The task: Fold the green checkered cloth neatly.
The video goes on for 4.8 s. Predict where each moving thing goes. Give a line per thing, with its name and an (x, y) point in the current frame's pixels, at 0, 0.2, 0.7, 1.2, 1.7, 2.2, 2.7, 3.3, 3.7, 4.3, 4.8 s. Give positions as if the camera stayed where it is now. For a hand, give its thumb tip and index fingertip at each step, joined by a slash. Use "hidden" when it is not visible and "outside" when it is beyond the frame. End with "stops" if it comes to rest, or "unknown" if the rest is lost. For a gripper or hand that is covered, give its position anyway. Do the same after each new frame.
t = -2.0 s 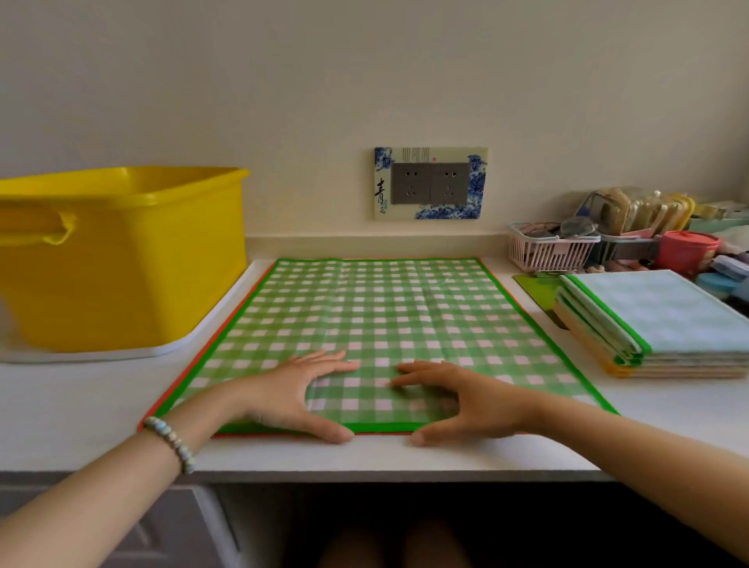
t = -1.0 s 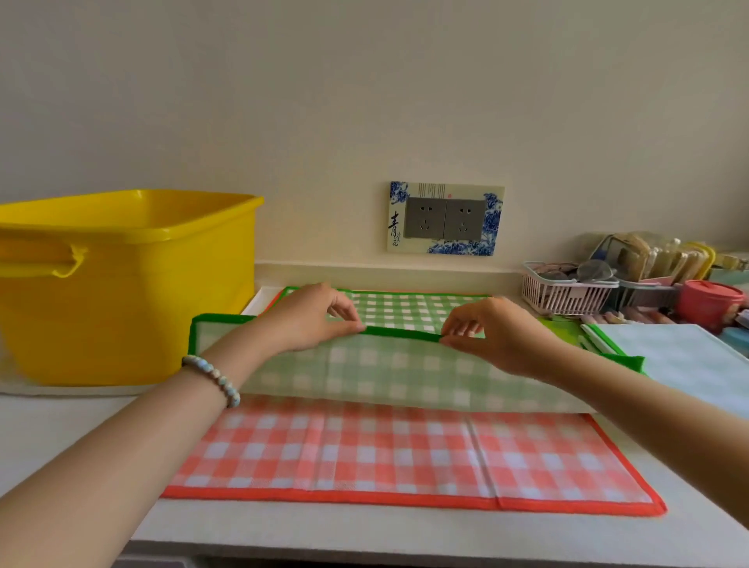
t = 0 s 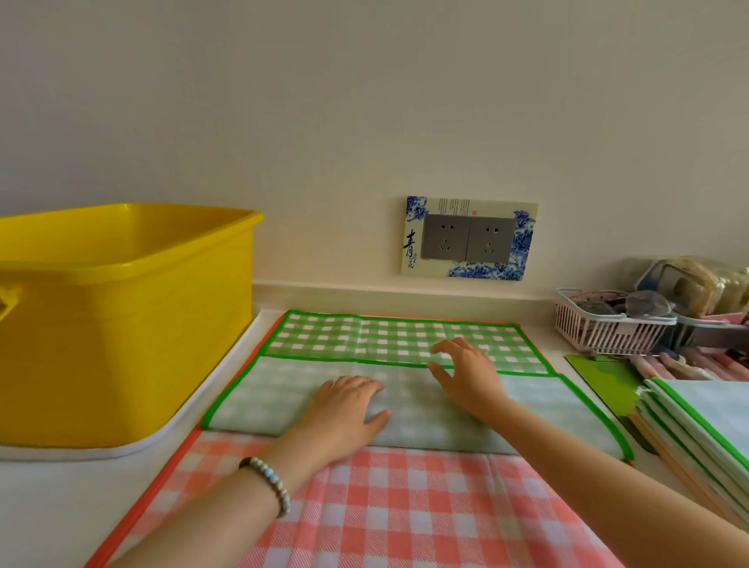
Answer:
green checkered cloth: (410, 384) (404, 380) (403, 380) (399, 385) (404, 384) (403, 385) (402, 389) (404, 388) (405, 387) (420, 428) (418, 405)
left hand: (391, 406)/(384, 378) (386, 406)/(381, 379) (385, 407)/(377, 378) (403, 425)/(376, 382) (411, 434)/(378, 379) (370, 435)/(367, 390) (308, 427)/(306, 388) (354, 436)/(364, 416) (343, 411)/(359, 403) (350, 405)/(330, 423) (369, 362)/(381, 346)
right hand: (429, 361)/(431, 349) (405, 383)/(406, 370) (396, 399)/(393, 376) (516, 404)/(517, 379) (421, 420)/(417, 388) (418, 426)/(410, 392) (416, 428)/(407, 393) (415, 430)/(408, 396) (445, 440)/(428, 415) (490, 436)/(495, 454) (466, 374)/(469, 376)

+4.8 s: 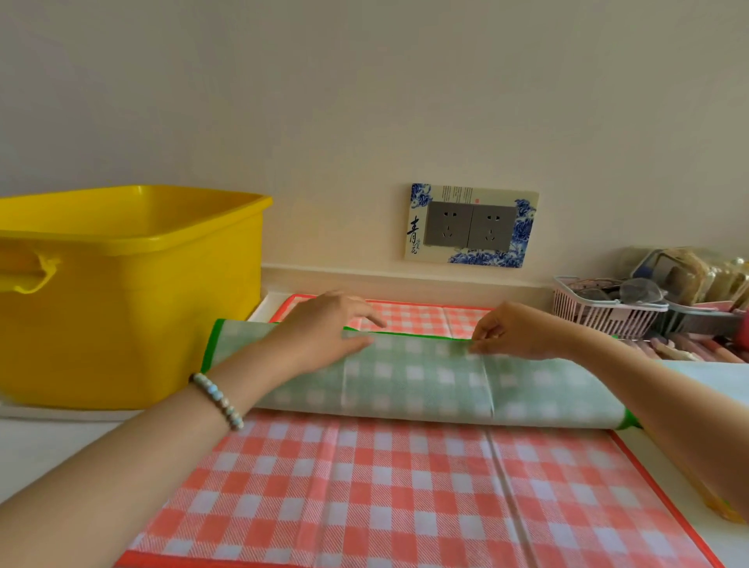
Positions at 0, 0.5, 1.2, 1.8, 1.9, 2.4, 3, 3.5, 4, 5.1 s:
green checkered cloth: (419, 377) (412, 367) (410, 367) (407, 365) (406, 365) (404, 364) (409, 364) (414, 364) (405, 366) (374, 394)
left hand: (374, 336)/(385, 322) (401, 373)/(394, 352) (395, 378)/(391, 349) (399, 383)/(388, 346) (399, 383)/(388, 345) (403, 386)/(389, 346) (402, 384)/(390, 348) (320, 377)/(322, 347) (393, 339)/(380, 324) (361, 324)/(373, 327)
right hand: (465, 350)/(467, 353) (454, 336)/(453, 336) (435, 330)/(432, 323) (435, 364)/(442, 344) (460, 367)/(467, 346) (502, 367)/(510, 347) (407, 378)/(413, 352) (407, 379)/(412, 351) (404, 379)/(412, 351) (458, 362)/(468, 356)

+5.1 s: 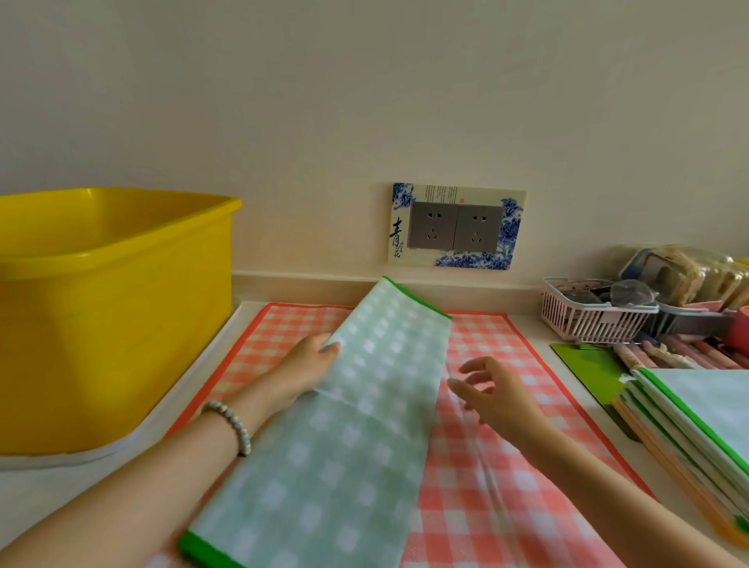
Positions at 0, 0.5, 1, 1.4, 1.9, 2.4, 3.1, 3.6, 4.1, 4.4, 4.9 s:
green checkered cloth: (357, 416) (398, 432) (406, 449) (405, 455) (399, 457) (408, 375) (394, 381) stops
left hand: (341, 339)/(354, 341) (333, 366)/(334, 363) (360, 471)/(371, 450) outside/(359, 460) (335, 566)/(355, 453) (352, 436)/(352, 425) (384, 445)/(401, 422) (391, 473)/(408, 437) (386, 477)/(407, 441) (357, 480)/(380, 444) (343, 484)/(365, 438)
right hand: (447, 378)/(458, 371) (447, 415)/(469, 413) (458, 444)/(476, 428) (494, 481)/(464, 439) (484, 494)/(451, 469) (462, 402)/(466, 423) (443, 402)/(453, 415) (429, 459)/(405, 412) (445, 480)/(415, 431) (486, 487)/(451, 440) (463, 450)/(437, 415)

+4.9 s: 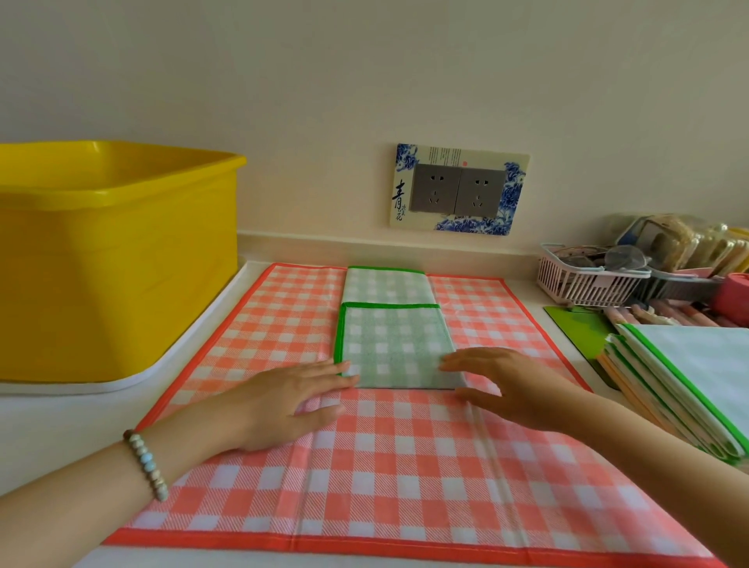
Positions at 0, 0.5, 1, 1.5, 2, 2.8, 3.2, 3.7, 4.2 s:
green checkered cloth: (394, 329) (392, 333) (401, 383) (403, 396) (406, 314) (397, 340) (388, 343) stops
left hand: (345, 411)/(365, 378) (358, 402)/(371, 350) (323, 407)/(386, 382) (315, 408)/(377, 385) (353, 361)/(349, 357) (373, 323)/(374, 305) (371, 333)/(370, 311) (371, 332)/(369, 309) (363, 316)/(359, 294)
right hand: (454, 390)/(432, 361) (462, 376)/(443, 364) (480, 451)/(445, 385) (459, 439)/(427, 398) (455, 349)/(460, 367) (442, 351)/(458, 352) (394, 322)/(391, 304) (405, 336)/(411, 314) (416, 340)/(427, 317)

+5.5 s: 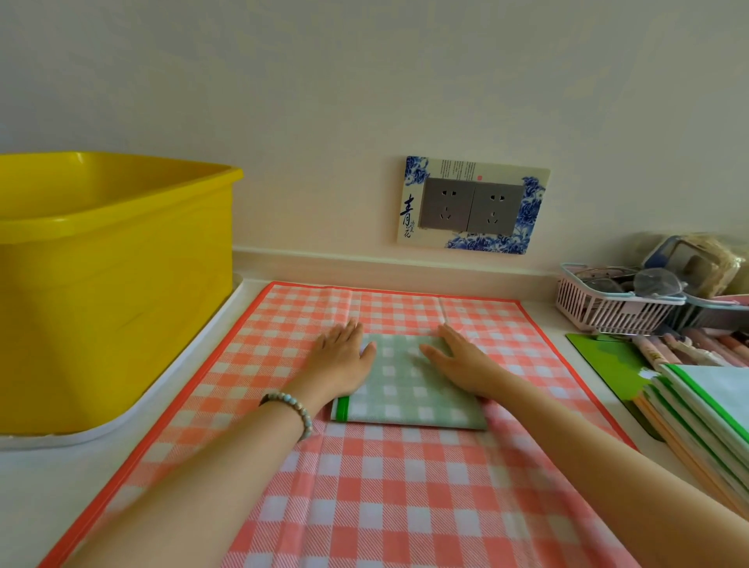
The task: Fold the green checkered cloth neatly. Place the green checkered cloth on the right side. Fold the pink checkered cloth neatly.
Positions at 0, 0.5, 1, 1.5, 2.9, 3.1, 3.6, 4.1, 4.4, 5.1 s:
green checkered cloth: (406, 379) (409, 375) (410, 371) (416, 342) outside outside outside outside stops
pink checkered cloth: (386, 443) (386, 443) (386, 443) (386, 443) (386, 443) (386, 443) (386, 443) (386, 443) (386, 443) (413, 446)
left hand: (373, 343)/(360, 317) (373, 372)/(341, 335) (375, 376)/(340, 335) (375, 338)/(357, 335) outside/(734, 401) outside/(730, 411) outside/(710, 415) (708, 389)/(659, 374) (619, 413)/(562, 365) outside/(383, 475)
right hand: (419, 346)/(438, 322) (451, 359)/(459, 362) (441, 361)/(459, 367) (447, 336)/(457, 305) outside outside outside outside (680, 401)/(674, 321) outside/(436, 520)

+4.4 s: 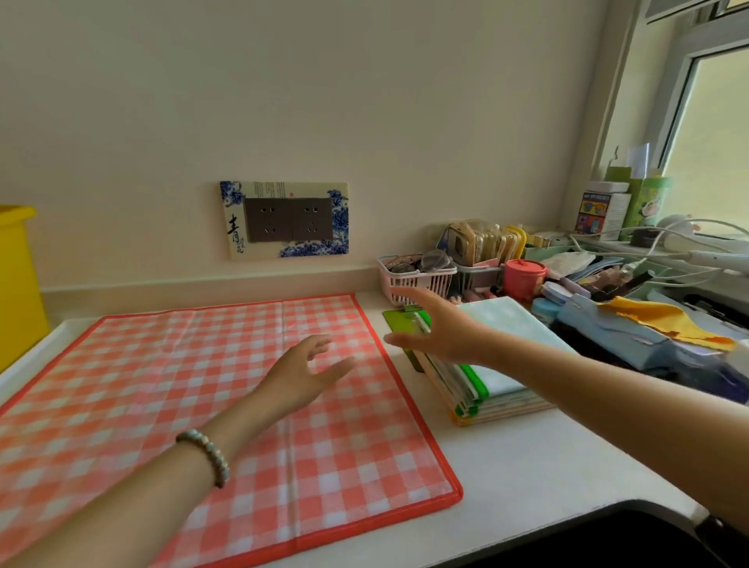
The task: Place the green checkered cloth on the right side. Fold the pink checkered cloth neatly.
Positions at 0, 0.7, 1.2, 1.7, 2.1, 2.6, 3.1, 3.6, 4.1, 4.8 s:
pink checkered cloth: (222, 392) (202, 410) (188, 414) (180, 417) (222, 389) (238, 382) (229, 385) (231, 380) (229, 380) (225, 379)
left hand: (355, 356)/(336, 333) outside/(164, 454) outside/(144, 515) (57, 517)/(74, 522) (132, 359)/(128, 366) (186, 389)/(194, 365) (191, 412)/(196, 377) (191, 414)/(194, 377) (190, 433)/(191, 379) (196, 439)/(194, 378)
right hand: (382, 336)/(389, 284) (201, 564)/(202, 472) (202, 556)/(190, 529) (223, 462)/(219, 478) (231, 354)/(229, 357) (256, 351)/(256, 354) (223, 355)/(226, 350) (204, 392)/(208, 369) (332, 377)/(341, 351) (210, 426)/(207, 393)

